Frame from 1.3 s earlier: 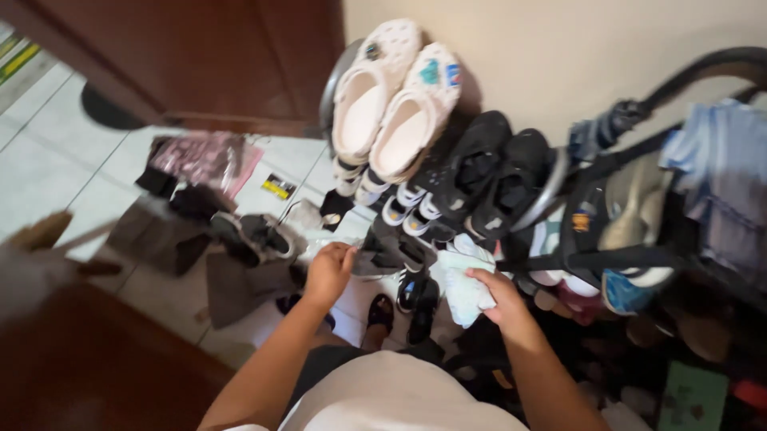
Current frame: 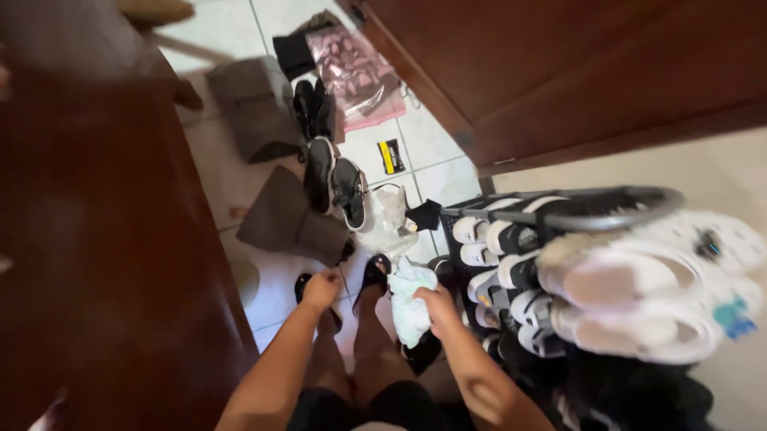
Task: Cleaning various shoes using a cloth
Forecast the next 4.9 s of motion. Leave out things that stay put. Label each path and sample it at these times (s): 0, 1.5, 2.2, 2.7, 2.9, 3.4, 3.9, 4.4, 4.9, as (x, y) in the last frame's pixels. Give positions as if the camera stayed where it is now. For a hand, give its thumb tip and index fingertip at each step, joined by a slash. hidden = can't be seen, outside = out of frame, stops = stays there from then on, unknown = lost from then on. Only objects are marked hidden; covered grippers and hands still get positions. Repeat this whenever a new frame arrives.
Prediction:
pale blue cloth: (410, 302) (390, 182) (508, 381) outside outside outside outside outside outside
black Nike sneaker with white sole: (349, 192) (379, 202) (547, 198) (717, 324) (744, 310) outside (739, 328) (639, 303) (589, 278)
left hand: (341, 280)/(339, 276) (383, 206)/(371, 185) (540, 269)/(600, 223) (582, 381)/(598, 403) outside (588, 412)/(518, 410) outside/(676, 423) (561, 351)/(563, 360) (537, 320)/(544, 327)
right hand: (415, 293)/(410, 280) (387, 201)/(391, 174) (517, 324)/(497, 293) outside/(573, 350) (582, 423)/(592, 342) outside/(628, 360) (563, 428)/(559, 354) (539, 430)/(536, 380) (530, 424)/(528, 367)

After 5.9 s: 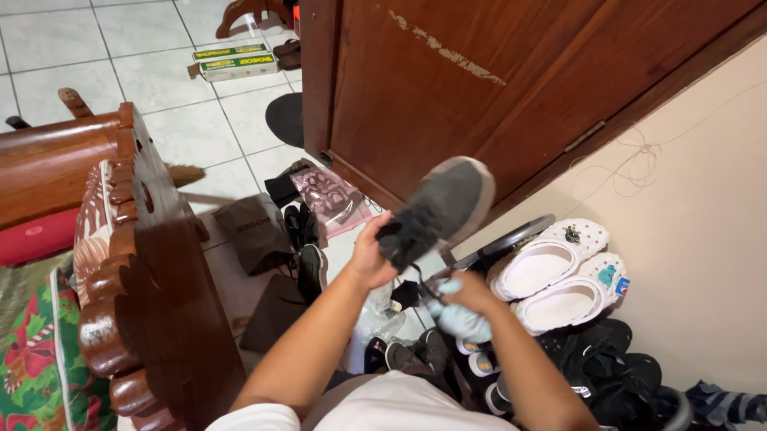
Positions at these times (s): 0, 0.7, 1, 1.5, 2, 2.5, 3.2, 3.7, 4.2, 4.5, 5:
pale blue cloth: (459, 315) (443, 241) (424, 230) (373, 304) (351, 334) (344, 272) (317, 267) (315, 275) (313, 296) (318, 223) (338, 204)
black Nike sneaker with white sole: (435, 215) (386, 214) (379, 238) (321, 260) (314, 261) (302, 295) (281, 284) (302, 258) (296, 245) (304, 252) (298, 245)
left hand: (388, 211)/(422, 218) (338, 203)/(388, 201) (340, 224)/(384, 223) (274, 253)/(317, 241) (271, 259)/(314, 248) (348, 323)/(343, 310) (334, 313)/(332, 293) (265, 276)/(312, 262) (252, 253)/(304, 243) (247, 253)/(309, 233) (225, 250)/(294, 225)
right hand: (442, 299)/(440, 278) (454, 256)/(453, 230) (443, 245)/(423, 221) (385, 305)/(371, 287) (365, 339)/(343, 328) (361, 290)/(336, 278) (334, 283)/(309, 263) (326, 301)/(306, 285) (328, 293)/(306, 277) (330, 246)/(310, 226) (352, 224)/(340, 201)

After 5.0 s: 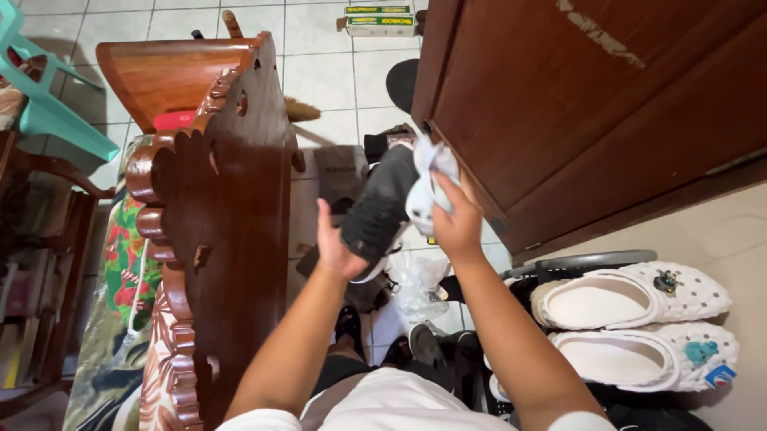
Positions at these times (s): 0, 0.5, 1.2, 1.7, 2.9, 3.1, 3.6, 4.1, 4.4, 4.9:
pale blue cloth: (429, 182) (441, 209) (447, 193) (403, 227) (436, 300) (425, 292) (457, 281) (460, 279) (468, 266) (458, 278)
black Nike sneaker with white sole: (381, 212) (376, 206) (370, 215) (367, 246) (382, 156) (404, 163) (430, 162) (438, 161) (467, 152) (441, 155)
left hand: (318, 197)/(382, 192) (313, 195)/(372, 183) (388, 231)/(403, 230) (430, 286)/(424, 274) (330, 165)/(363, 148) (342, 168)/(380, 150) (362, 210)/(363, 207) (393, 210)/(388, 195) (378, 233)/(383, 229) (428, 226)/(427, 228)
right hand: (438, 206)/(432, 180) (452, 220)/(455, 197) (466, 203)/(463, 182) (404, 240)/(391, 235) (433, 267)/(426, 270) (445, 239)/(408, 259) (479, 237)/(442, 239) (485, 233)/(443, 230) (493, 228)/(453, 226) (480, 236)/(452, 245)

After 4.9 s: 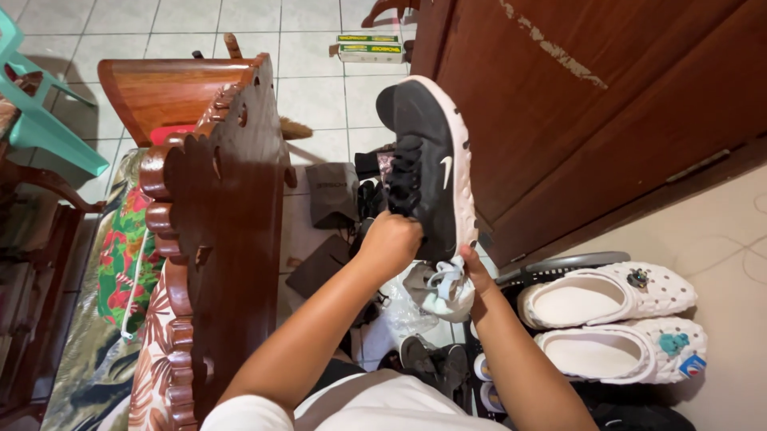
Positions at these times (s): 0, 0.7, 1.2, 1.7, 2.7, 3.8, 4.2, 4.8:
pale blue cloth: (446, 289) (434, 312) (440, 390) outside (449, 391) (420, 326) (412, 306) (382, 309)
black Nike sneaker with white sole: (429, 168) (434, 177) (434, 301) (482, 355) (469, 329) (464, 299) stops
black Nike sneaker with white sole: (367, 248) (367, 248) (367, 248) (367, 248) (367, 248) (367, 248) (390, 255) (379, 273)
left hand: (416, 236)/(416, 237) (438, 256)/(415, 214) (419, 339)/(436, 304) (460, 390)/(463, 383) (439, 358)/(445, 345) (421, 329)/(419, 318) (379, 319)/(373, 309) (366, 307)/(372, 311)
right hand: (467, 247)/(440, 256) (447, 258)/(427, 259) (439, 355)/(442, 359) (460, 402)/(482, 367) (444, 358)/(450, 363) (430, 317)/(432, 320) (394, 286)/(385, 275) (383, 296)/(387, 292)

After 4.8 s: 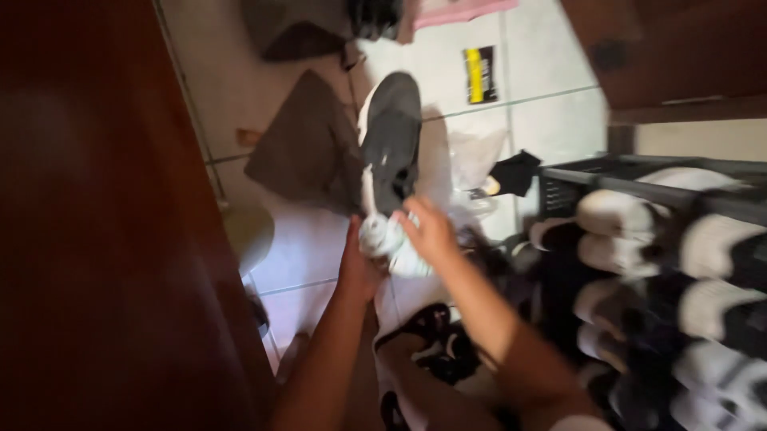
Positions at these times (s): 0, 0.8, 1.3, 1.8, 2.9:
pale blue cloth: (393, 243) (526, 345) outside outside hidden
black Nike sneaker with white sole: (389, 150) (462, 299) (573, 357) outside hidden
left hand: (363, 223)/(376, 224) (378, 326)/(406, 311) (449, 386)/(468, 353) outside unknown
right hand: (396, 215)/(406, 205) (554, 291)/(542, 268) (568, 421)/(617, 345) outside unknown

